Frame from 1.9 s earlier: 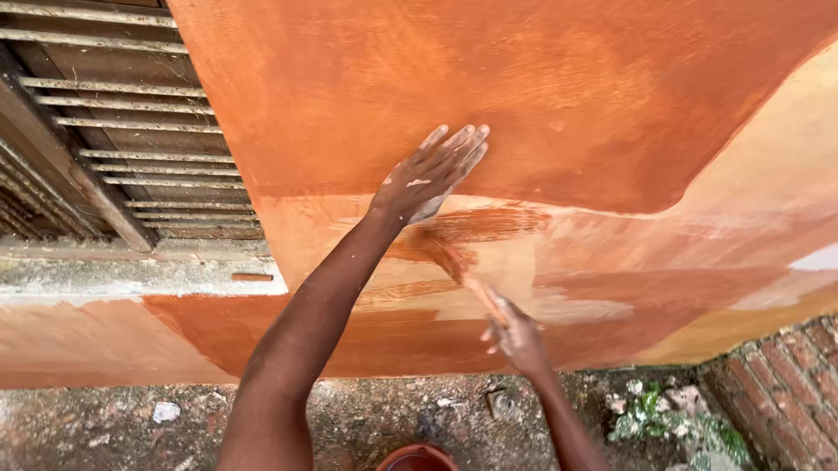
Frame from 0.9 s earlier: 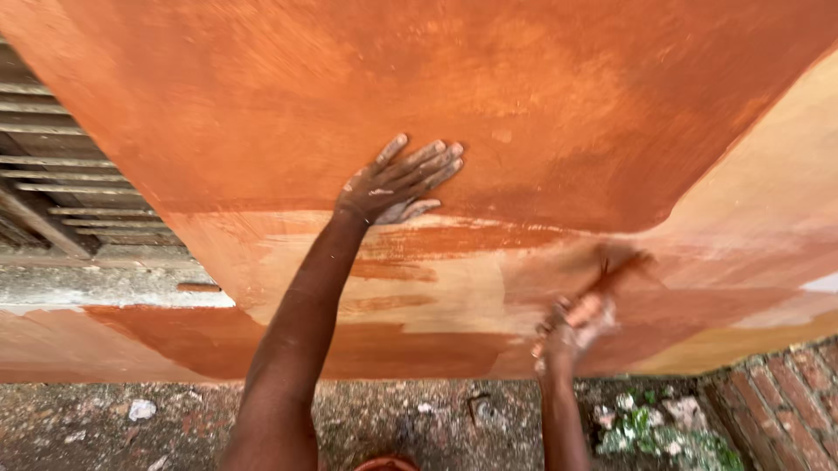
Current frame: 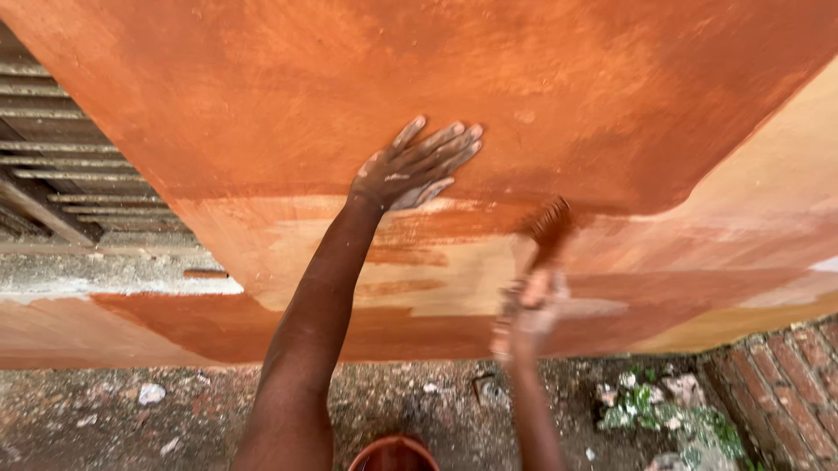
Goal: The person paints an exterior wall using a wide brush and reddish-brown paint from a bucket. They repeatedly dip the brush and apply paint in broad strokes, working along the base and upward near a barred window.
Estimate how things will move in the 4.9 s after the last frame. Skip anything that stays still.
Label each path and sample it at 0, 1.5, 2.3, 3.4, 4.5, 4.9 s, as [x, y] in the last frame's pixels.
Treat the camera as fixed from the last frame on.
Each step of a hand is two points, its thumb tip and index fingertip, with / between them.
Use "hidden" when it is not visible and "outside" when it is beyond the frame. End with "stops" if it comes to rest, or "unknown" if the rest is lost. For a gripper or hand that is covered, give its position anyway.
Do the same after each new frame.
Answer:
wide paint brush: [541, 266] [432, 270] [488, 279] [372, 271] [462, 212] [499, 211]
left hand: [456, 181]/[480, 143] [333, 182]/[347, 140] [309, 177]/[323, 147] [312, 172]/[325, 145] [395, 104]/[433, 47] [440, 96]/[483, 32]
right hand: [539, 278]/[514, 273] [403, 297]/[426, 276] [449, 280]/[469, 274] [362, 297]/[383, 260] [486, 262]/[491, 215] [496, 254]/[498, 204]

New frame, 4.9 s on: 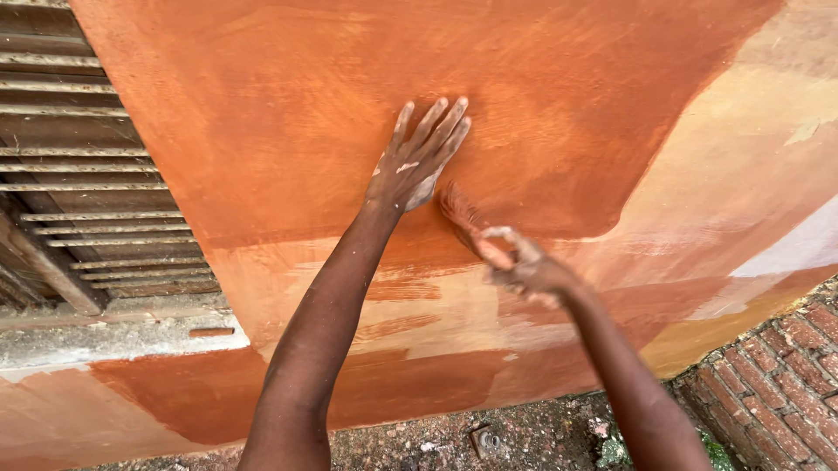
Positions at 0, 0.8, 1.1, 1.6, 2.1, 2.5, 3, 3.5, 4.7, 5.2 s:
wide paint brush: [483, 243] [580, 183] [625, 177] [600, 169] [505, 186] [452, 234] [411, 253] [381, 266] [366, 269] [475, 263]
left hand: [433, 162]/[462, 120] [427, 168]/[466, 119] [421, 167]/[458, 120] [399, 162]/[436, 119] [342, 162]/[377, 125] [298, 178]/[324, 142] [276, 205]/[296, 172] [261, 217]/[282, 180] [289, 228]/[311, 195] [375, 222]/[401, 191]
right hand: [484, 275]/[482, 239] [547, 217]/[574, 182] [613, 186]/[622, 173] [588, 163]/[590, 154] [495, 188]/[516, 182] [434, 238]/[455, 222] [399, 260]/[416, 252] [368, 273]/[394, 262] [377, 293]/[383, 265] [473, 272]/[481, 268]

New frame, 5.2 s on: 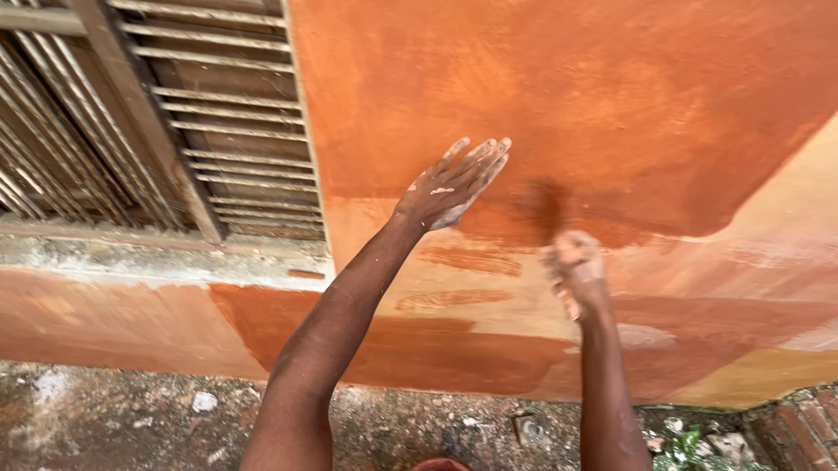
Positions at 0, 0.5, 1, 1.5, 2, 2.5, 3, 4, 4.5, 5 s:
wide paint brush: [559, 238] [636, 241] [687, 254] [702, 254] [670, 256] [547, 236] [356, 218] [405, 232] [445, 230] [444, 213]
left hand: [470, 185]/[503, 156] [544, 204]/[577, 176] [576, 212]/[609, 185] [610, 224]/[644, 195] [578, 243]/[620, 218] [531, 281]/[553, 240] [375, 256]/[363, 222] [396, 263]/[393, 233] [438, 263]/[432, 239] [447, 246]/[452, 228]
right hand: [557, 247]/[564, 245] [633, 239]/[633, 239] [681, 254]/[687, 250] [674, 264]/[707, 251] [648, 258]/[651, 247] [548, 263]/[551, 232] [511, 251]/[502, 233] [456, 175]/[457, 170] [480, 165]/[482, 160] [519, 169]/[521, 163]

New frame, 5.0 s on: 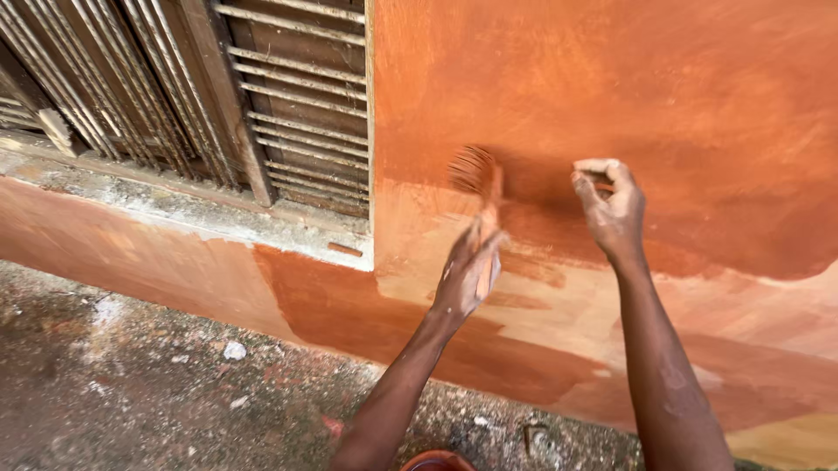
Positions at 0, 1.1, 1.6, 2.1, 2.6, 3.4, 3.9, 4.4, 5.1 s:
wide paint brush: [490, 212] [391, 199] [371, 177] [434, 185] [456, 171] [624, 145] outside [761, 266] outside
left hand: [487, 246]/[495, 228] [409, 242]/[409, 223] [383, 222]/[372, 200] [419, 207]/[431, 205] [461, 225]/[468, 191] [516, 200]/[511, 164] [577, 198]/[588, 165] [691, 166]/[758, 120] [644, 201]/[741, 116]
right hand: [578, 178]/[582, 172] [517, 168]/[529, 150] [505, 164]/[516, 147] [524, 162]/[537, 143] [458, 276]/[498, 195] [641, 190]/[647, 169] outside [774, 275]/[785, 252] outside

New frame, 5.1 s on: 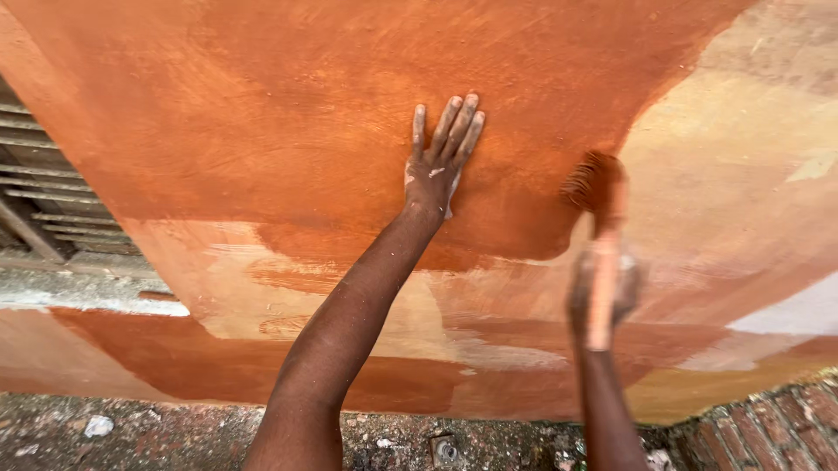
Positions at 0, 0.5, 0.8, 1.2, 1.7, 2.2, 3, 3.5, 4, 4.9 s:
wide paint brush: [608, 233] [611, 243] [559, 259] [622, 218] [658, 187] [612, 215] [605, 213] [532, 193] [378, 270] [450, 138]
left hand: [439, 202]/[480, 110] [440, 207]/[482, 114] [446, 212]/[483, 117] [436, 196]/[487, 115] [437, 194]/[486, 113] [444, 204]/[491, 115] [418, 210]/[456, 138] [310, 204]/[321, 133] [282, 212]/[286, 110] [258, 179]/[248, 86]
right hand: [597, 252]/[630, 245] [592, 229]/[617, 220] [560, 276]/[548, 253] [625, 224]/[636, 197] [635, 210]/[655, 184] [613, 216]/[625, 189] [589, 222]/[600, 214] [540, 204]/[547, 180] [384, 291]/[400, 258] [442, 150]/[451, 137]

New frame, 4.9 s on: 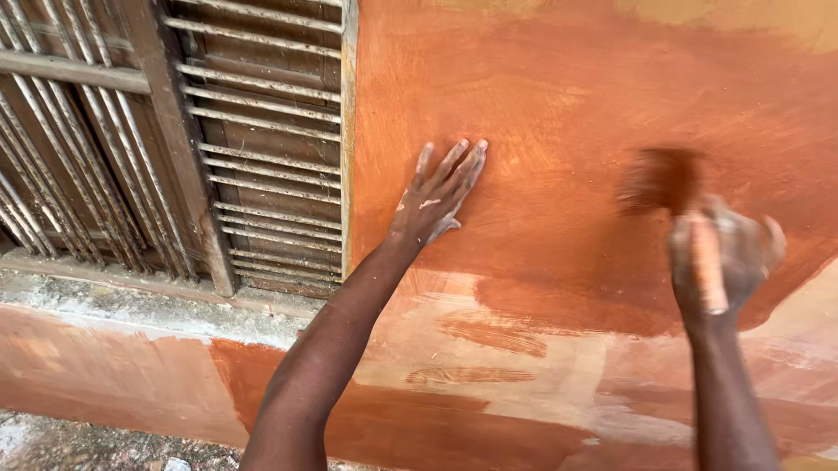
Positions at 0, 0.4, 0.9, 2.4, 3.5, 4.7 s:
wide paint brush: [694, 216] [495, 320] [515, 293] [534, 289] [783, 292] [681, 357]
left hand: [455, 230]/[494, 159] [448, 232]/[480, 157] [435, 240]/[452, 174] [465, 273]/[471, 254] [574, 270]/[598, 225] [599, 277]/[596, 220]
right hand: [683, 224]/[696, 215] [518, 325]/[487, 304] [541, 307]/[516, 285] [542, 317]/[526, 278] [746, 303]/[767, 293] [657, 356]/[668, 350]

